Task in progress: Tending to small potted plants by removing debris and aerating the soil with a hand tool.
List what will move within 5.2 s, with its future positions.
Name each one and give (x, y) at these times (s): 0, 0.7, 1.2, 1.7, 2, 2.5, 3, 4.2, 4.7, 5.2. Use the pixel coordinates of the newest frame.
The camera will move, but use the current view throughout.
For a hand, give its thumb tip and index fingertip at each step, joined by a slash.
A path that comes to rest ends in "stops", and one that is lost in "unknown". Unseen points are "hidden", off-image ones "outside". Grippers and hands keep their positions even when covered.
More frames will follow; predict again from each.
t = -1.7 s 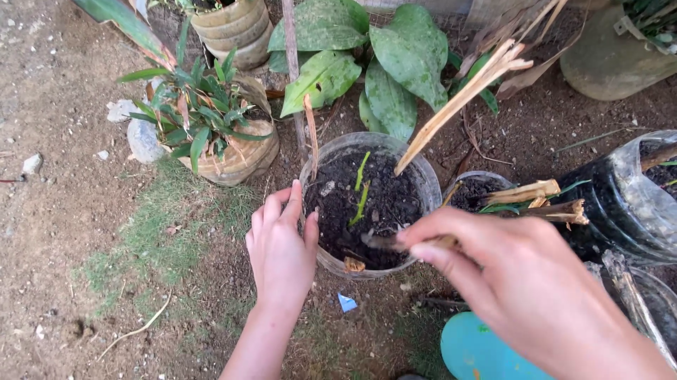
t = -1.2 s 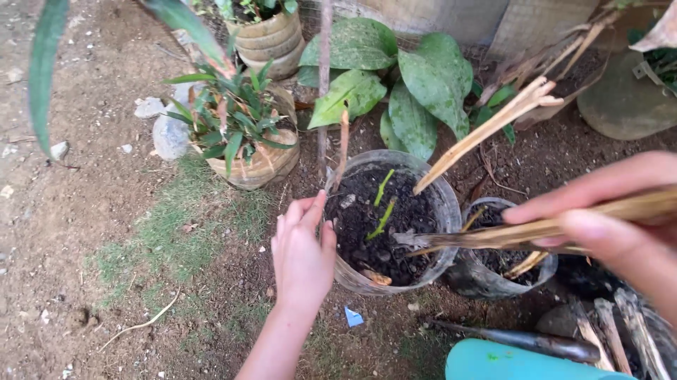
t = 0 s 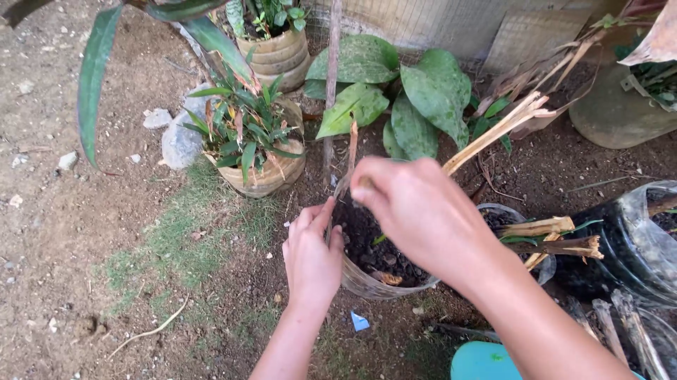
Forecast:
wooden digging stick: (363, 188) (383, 176) (362, 209) (371, 214) (378, 215) (376, 214) (378, 216) (355, 195) (379, 205) (442, 189)
right hand: (363, 187)/(355, 191) (385, 172)/(377, 173) (362, 203)/(353, 205) (371, 204)/(362, 212) (378, 211)/(367, 213) (382, 205)/(371, 206) (379, 211)/(371, 213) (354, 188)/(347, 185) (377, 206)/(376, 201) (454, 188)/(453, 181)

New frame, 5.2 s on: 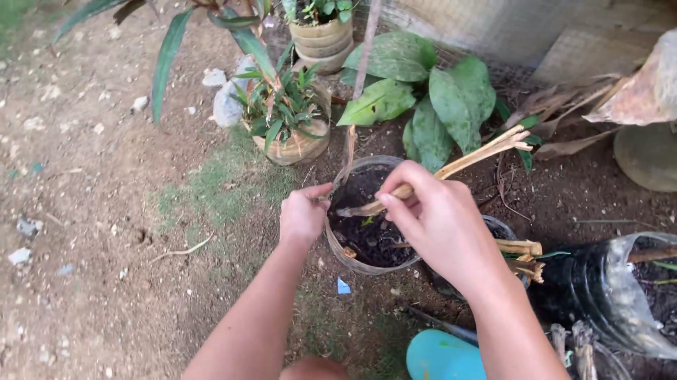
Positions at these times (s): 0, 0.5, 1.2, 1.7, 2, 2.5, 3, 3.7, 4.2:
wooden digging stick: (381, 204) (459, 238) (427, 252) (408, 261) (400, 263) (410, 265) (452, 244) (420, 185) (419, 189)
left hand: (322, 207)/(329, 189) (327, 209)/(333, 193) (310, 235)/(323, 211) (318, 226)/(320, 215) (317, 230)/(314, 219) (317, 229)/(318, 208) (317, 230)/(317, 206) (317, 225)/(322, 203) (317, 228)/(325, 197)
right hand: (389, 205)/(390, 200) (488, 244)/(490, 240) (430, 256)/(437, 252) (419, 280)/(420, 279) (413, 288)/(412, 286) (422, 286)/(424, 289) (488, 264)/(499, 258) (444, 172)/(440, 177) (434, 179)/(429, 185)

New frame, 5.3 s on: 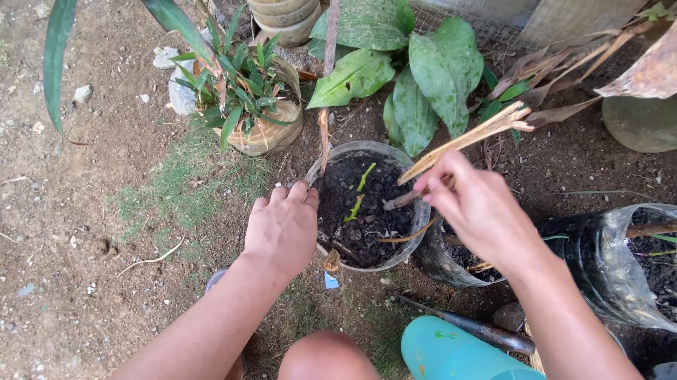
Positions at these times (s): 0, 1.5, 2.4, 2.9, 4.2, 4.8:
wooden digging stick: (417, 193) (435, 186) (439, 193) (449, 187) (422, 199) (428, 190)
right hand: (430, 182)/(434, 188) (452, 160)/(452, 172) (464, 168)/(459, 178) (477, 159)/(470, 168) (439, 185)/(441, 192) (433, 176)/(441, 181)

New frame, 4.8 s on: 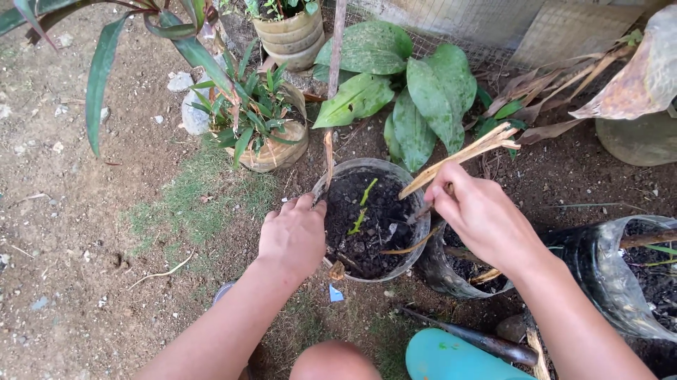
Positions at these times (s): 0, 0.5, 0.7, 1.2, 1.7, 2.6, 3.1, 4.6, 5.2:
wooden digging stick: (429, 205) (429, 199) (424, 208) (446, 188) (421, 175) (372, 163) (377, 152) (440, 169) (421, 182)
left hand: (307, 228)/(315, 205) (308, 227)/(317, 210) (304, 233)/(318, 210) (309, 230)/(319, 211) (309, 235)/(321, 218) stops
right hand: (434, 192)/(441, 197) (445, 183)/(447, 193) (436, 194)/(436, 202) (470, 178)/(463, 181) (440, 165)/(434, 169) (374, 143)/(371, 143) (386, 130)/(380, 137) (460, 131)/(453, 148) (430, 159)/(428, 165)

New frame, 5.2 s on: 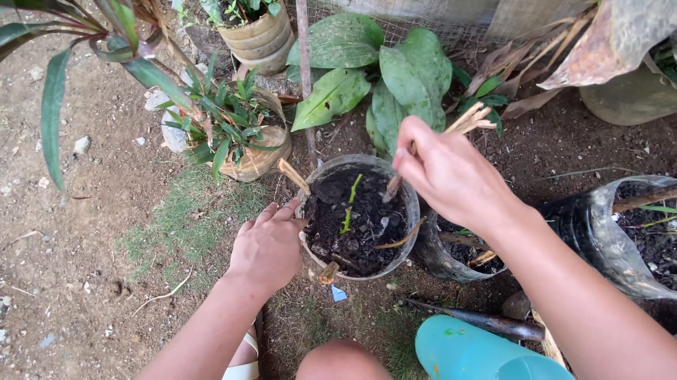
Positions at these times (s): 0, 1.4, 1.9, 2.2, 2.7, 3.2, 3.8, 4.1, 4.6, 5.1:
wooden digging stick: (398, 177) (399, 179) (406, 188) (403, 192) (394, 184) (408, 177) (657, 210) outside outside (594, 261)
left hand: (292, 245)/(303, 227) (295, 240)/(302, 222) (295, 240)/(301, 219) (295, 240)/(302, 220) (293, 241)/(300, 218) (299, 240)/(308, 217) (349, 233)/(360, 218) (448, 313)/(469, 301) (495, 320)/(498, 284) (472, 292)/(464, 257)
right hand: (404, 152)/(404, 158) (405, 153)/(410, 161) (403, 160)/(409, 167) (400, 161)/(407, 170) (396, 165)/(404, 168) (419, 155)/(413, 159) outside outside outside (612, 281)/(607, 261)

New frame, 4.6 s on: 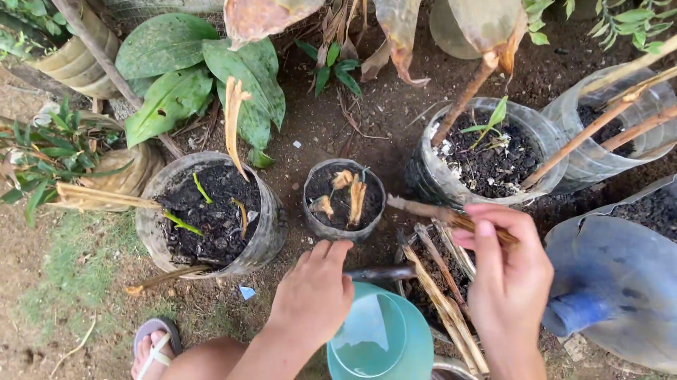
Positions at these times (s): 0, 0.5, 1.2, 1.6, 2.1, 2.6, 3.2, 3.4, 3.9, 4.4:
wooden digging stick: (453, 217) (404, 199) (381, 185) (388, 194) (385, 198) (386, 198) (391, 191) (387, 196) (389, 192) (385, 197)
left hand: (342, 281)/(344, 245) (341, 258)/(333, 227) (332, 258)/(336, 232) (331, 258)/(338, 231) (331, 258)/(333, 228) (336, 265)/(330, 225) (338, 268)/(332, 226) stops
right hand: (481, 226)/(478, 217) (418, 213)/(416, 196) (388, 207)/(384, 194) (400, 212)/(397, 202) (398, 205)/(394, 198) (395, 212)/(393, 205) (404, 197)/(400, 192) stops

